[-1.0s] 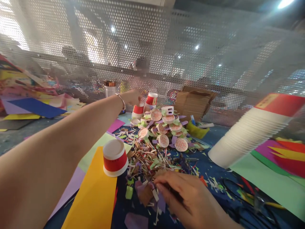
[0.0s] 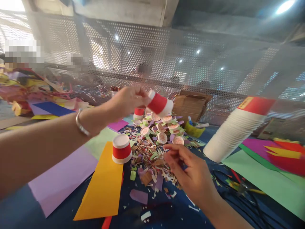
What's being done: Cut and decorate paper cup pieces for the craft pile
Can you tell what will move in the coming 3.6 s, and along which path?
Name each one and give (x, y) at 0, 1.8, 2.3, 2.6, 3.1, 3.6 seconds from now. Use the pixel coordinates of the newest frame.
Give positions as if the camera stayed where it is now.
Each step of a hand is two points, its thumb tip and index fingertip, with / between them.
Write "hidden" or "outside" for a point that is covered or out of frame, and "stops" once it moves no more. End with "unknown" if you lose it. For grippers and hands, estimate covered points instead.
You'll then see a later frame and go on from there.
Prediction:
short cut red-and-white paper cup: (122, 149) (122, 149) (122, 149) (122, 149) (123, 146) (108, 129)
red-and-white paper cup with gold emblem: (160, 104) (154, 151) (151, 153) (152, 153) (151, 154) (150, 158)
right hand: (165, 156)/(163, 150) (167, 161)/(172, 170) (163, 164)/(168, 172) (164, 164)/(169, 172) (161, 165)/(167, 174) (160, 167)/(162, 175)

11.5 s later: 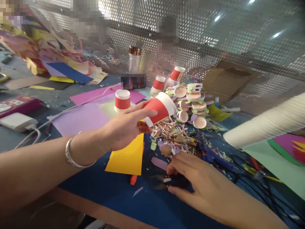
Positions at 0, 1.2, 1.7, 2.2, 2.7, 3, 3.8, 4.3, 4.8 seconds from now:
red-and-white paper cup with gold emblem: (158, 109) (173, 124) (172, 121) (174, 124) (172, 121) (173, 122) (171, 119) (173, 122) (176, 129)
red-and-black thread snips: (169, 181) (175, 150) (177, 151) (180, 149) (178, 148) (177, 148) (179, 148) (179, 149) (181, 152)
left hand: (159, 113)/(160, 106) (168, 137)/(158, 120) (169, 135)/(156, 117) (172, 139)/(158, 125) (171, 136)/(157, 121) (170, 139)/(157, 124) (167, 135)/(153, 119) (166, 138)/(155, 122) (170, 144)/(161, 126)
right hand: (171, 186)/(170, 180) (177, 147)/(173, 153) (179, 143)/(175, 156) (180, 142)/(175, 155) (178, 141)/(174, 155) (177, 142)/(175, 157) (178, 141)/(175, 158) stops

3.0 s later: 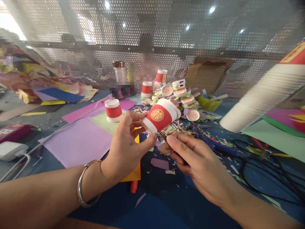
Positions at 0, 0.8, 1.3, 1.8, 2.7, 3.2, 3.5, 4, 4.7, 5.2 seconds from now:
red-and-white paper cup with gold emblem: (160, 116) (158, 115) (160, 117) (165, 123) (167, 119) (166, 121) (167, 119) (170, 119) (169, 119) (168, 123)
left hand: (161, 133)/(146, 122) (158, 131)/(141, 119) (158, 134)/(143, 121) (163, 139)/(150, 124) (166, 134)/(150, 125) (166, 134)/(152, 127) (165, 137)/(152, 127) (166, 137)/(156, 128) (165, 128)/(153, 124) (168, 138)/(156, 128)
right hand: (167, 135)/(170, 152) (168, 134)/(171, 153) (167, 134)/(170, 153) (168, 133)/(171, 153) (169, 131)/(169, 144) (166, 133)/(169, 148) (168, 134)/(171, 151) (170, 134)/(172, 152) (170, 135)/(169, 150) (169, 139)/(169, 154)

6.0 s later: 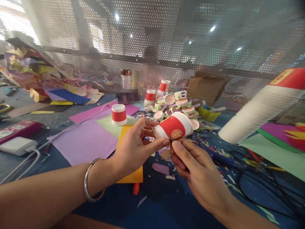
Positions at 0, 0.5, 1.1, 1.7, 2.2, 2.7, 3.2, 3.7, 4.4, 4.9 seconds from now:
left hand: (172, 140)/(159, 130) (171, 145)/(159, 135) (172, 146)/(161, 132) (169, 138)/(159, 127) (169, 140)/(159, 131) (168, 147)/(163, 133) (164, 146)/(165, 135) (170, 138)/(158, 129) (168, 147)/(163, 138) (170, 147)/(162, 133)
right hand: (172, 141)/(170, 153) (172, 144)/(169, 154) (172, 143)/(171, 157) (174, 142)/(173, 155) (173, 142)/(174, 159) (175, 148)/(173, 160) (174, 147)/(171, 159) (174, 145)/(172, 160) (173, 148)/(173, 164) (174, 146)/(172, 159)

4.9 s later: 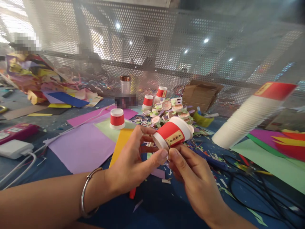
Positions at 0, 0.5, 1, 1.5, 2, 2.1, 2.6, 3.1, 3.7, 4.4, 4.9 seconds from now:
left hand: (165, 151)/(159, 138) (163, 151)/(158, 140) (161, 155)/(160, 141) (166, 146)/(157, 139) (163, 154)/(161, 144) (165, 150)/(157, 136) (167, 151)/(157, 142) (163, 156)/(159, 143) (166, 149)/(156, 143) (164, 146)/(154, 140) (164, 149)/(154, 143)

